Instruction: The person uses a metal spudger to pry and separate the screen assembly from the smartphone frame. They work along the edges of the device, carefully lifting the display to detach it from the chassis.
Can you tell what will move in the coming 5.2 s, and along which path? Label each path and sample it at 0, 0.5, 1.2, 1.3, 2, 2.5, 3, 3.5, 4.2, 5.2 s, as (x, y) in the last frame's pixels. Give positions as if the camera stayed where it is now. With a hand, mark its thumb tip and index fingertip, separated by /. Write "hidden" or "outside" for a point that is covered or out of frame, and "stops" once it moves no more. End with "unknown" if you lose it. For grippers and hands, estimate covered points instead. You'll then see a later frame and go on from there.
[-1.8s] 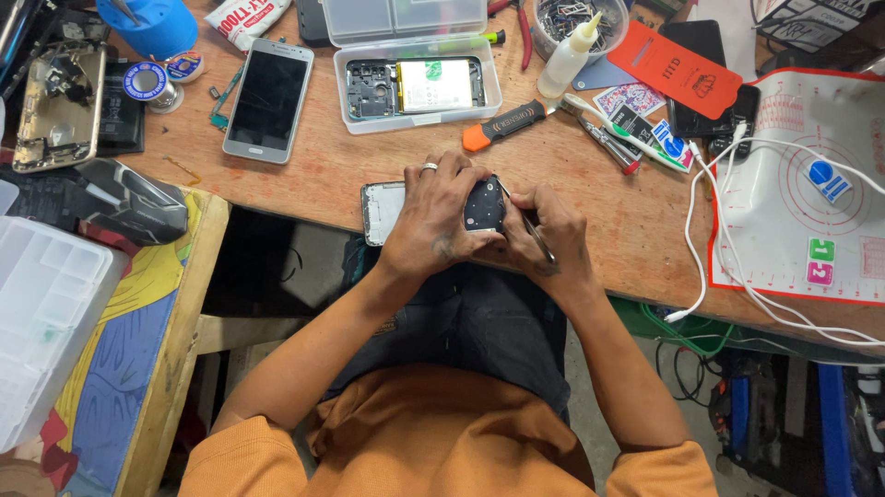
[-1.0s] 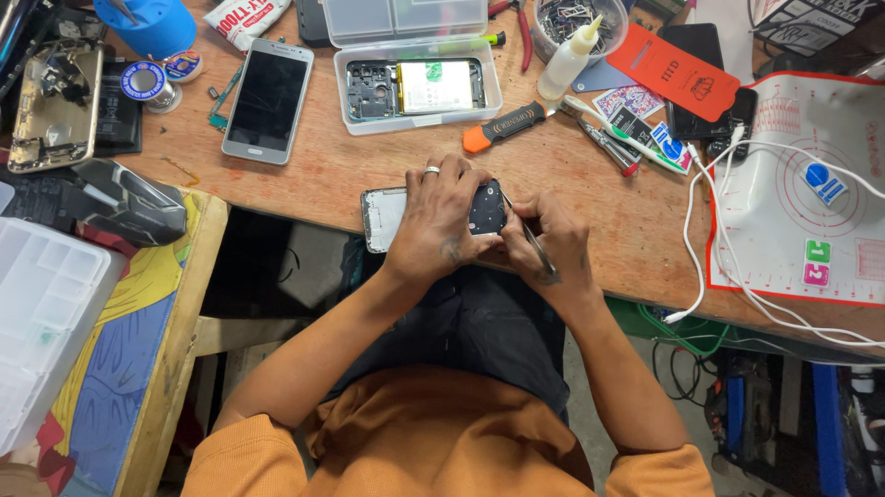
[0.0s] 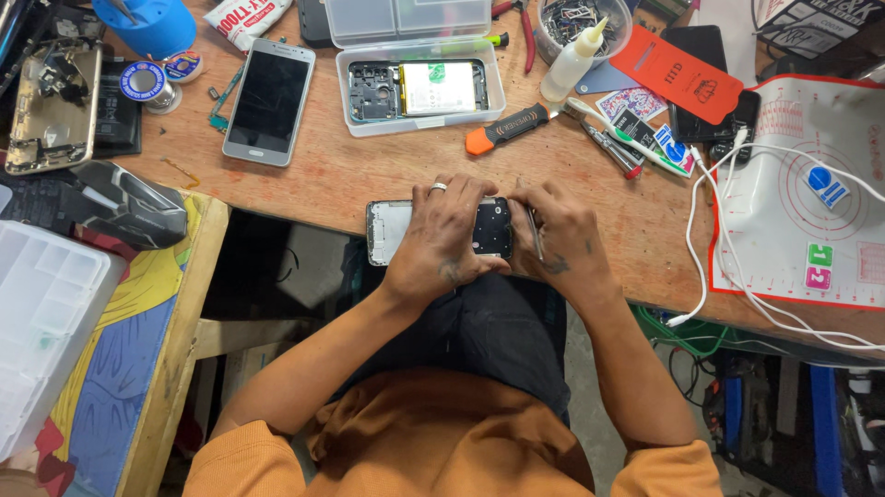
thin metal spudger: (534, 232) (509, 231) (520, 232) (527, 236) (545, 239) (559, 237) (576, 232) (606, 249) (605, 244) (559, 235)
left hand: (511, 277)/(491, 188) (514, 275)/(495, 191) (508, 273)/(499, 195) (507, 276)/(500, 193) (507, 278)/(498, 193) (511, 280)/(498, 193) (518, 242)/(508, 189) (533, 230)/(537, 226) (540, 228)/(529, 222) (519, 249)/(487, 179)
right hand: (512, 207)/(514, 197) (505, 209)/(520, 206) (512, 220)/(523, 208) (516, 223)/(525, 209) (516, 210)/(529, 207) (527, 206)/(540, 210) (546, 207)/(542, 212) (557, 228)/(555, 227) (574, 231)/(581, 227) (533, 215)/(543, 210)

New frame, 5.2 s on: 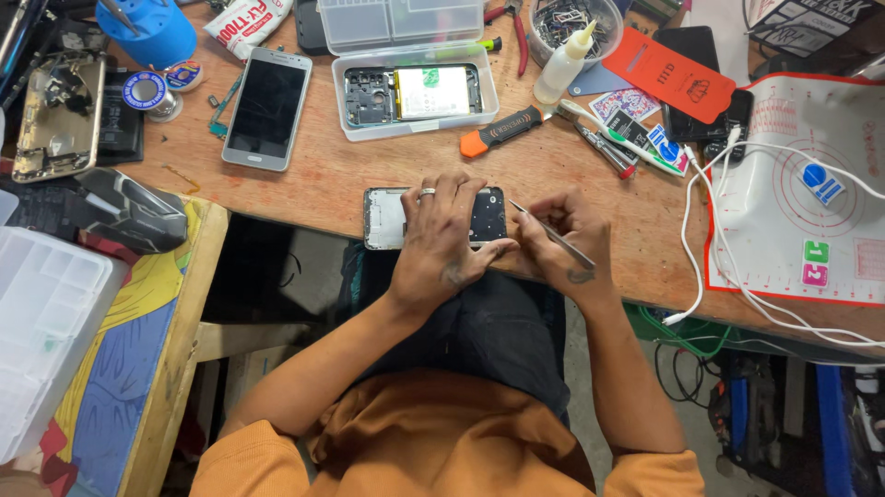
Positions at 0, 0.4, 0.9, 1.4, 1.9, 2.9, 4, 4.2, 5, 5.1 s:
thin metal spudger: (553, 235) (545, 233) (534, 232) (548, 218) (546, 213) (522, 242) (549, 229) (548, 227) (538, 235) (539, 237)
right hand: (527, 215)/(537, 210) (518, 215)/(531, 216) (514, 209)/(525, 215) (517, 209)/(530, 213) (514, 210)/(526, 212) (507, 222)/(518, 227) (524, 217)/(528, 208) (524, 216)/(537, 213) (516, 217)/(527, 215) (516, 218)/(526, 214)

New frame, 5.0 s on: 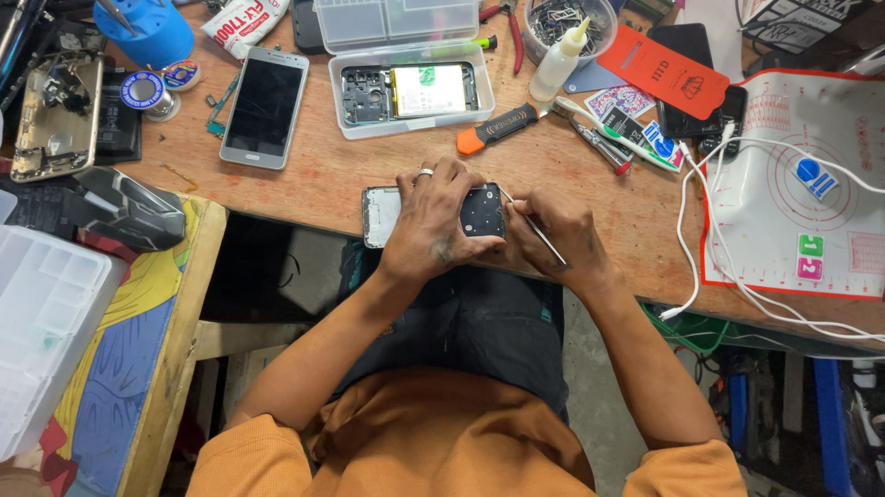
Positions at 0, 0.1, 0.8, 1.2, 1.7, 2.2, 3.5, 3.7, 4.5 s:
white and black smartphone frame: (433, 215) (433, 216) (433, 216) (433, 216) (432, 216) (434, 218) (429, 205) (432, 188) (432, 189)
thin metal spudger: (534, 228) (535, 230) (542, 227) (528, 230) (539, 224) (555, 217) (555, 215) (554, 244) (539, 257)
left hand: (504, 253)/(480, 184) (505, 253)/(480, 185) (505, 255)/(480, 186) (504, 252)/(481, 186) (502, 253)/(481, 183) (501, 227)/(482, 174) (500, 245)/(490, 210) (484, 256)/(490, 225) (494, 241)/(488, 228)
right hand: (512, 211)/(523, 208) (512, 212)/(522, 208) (516, 213)/(531, 213) (509, 213)/(518, 208) (511, 210)/(523, 212) (521, 208)/(532, 207) (525, 205)/(527, 200) (524, 224)/(533, 220) (515, 229)/(528, 238)

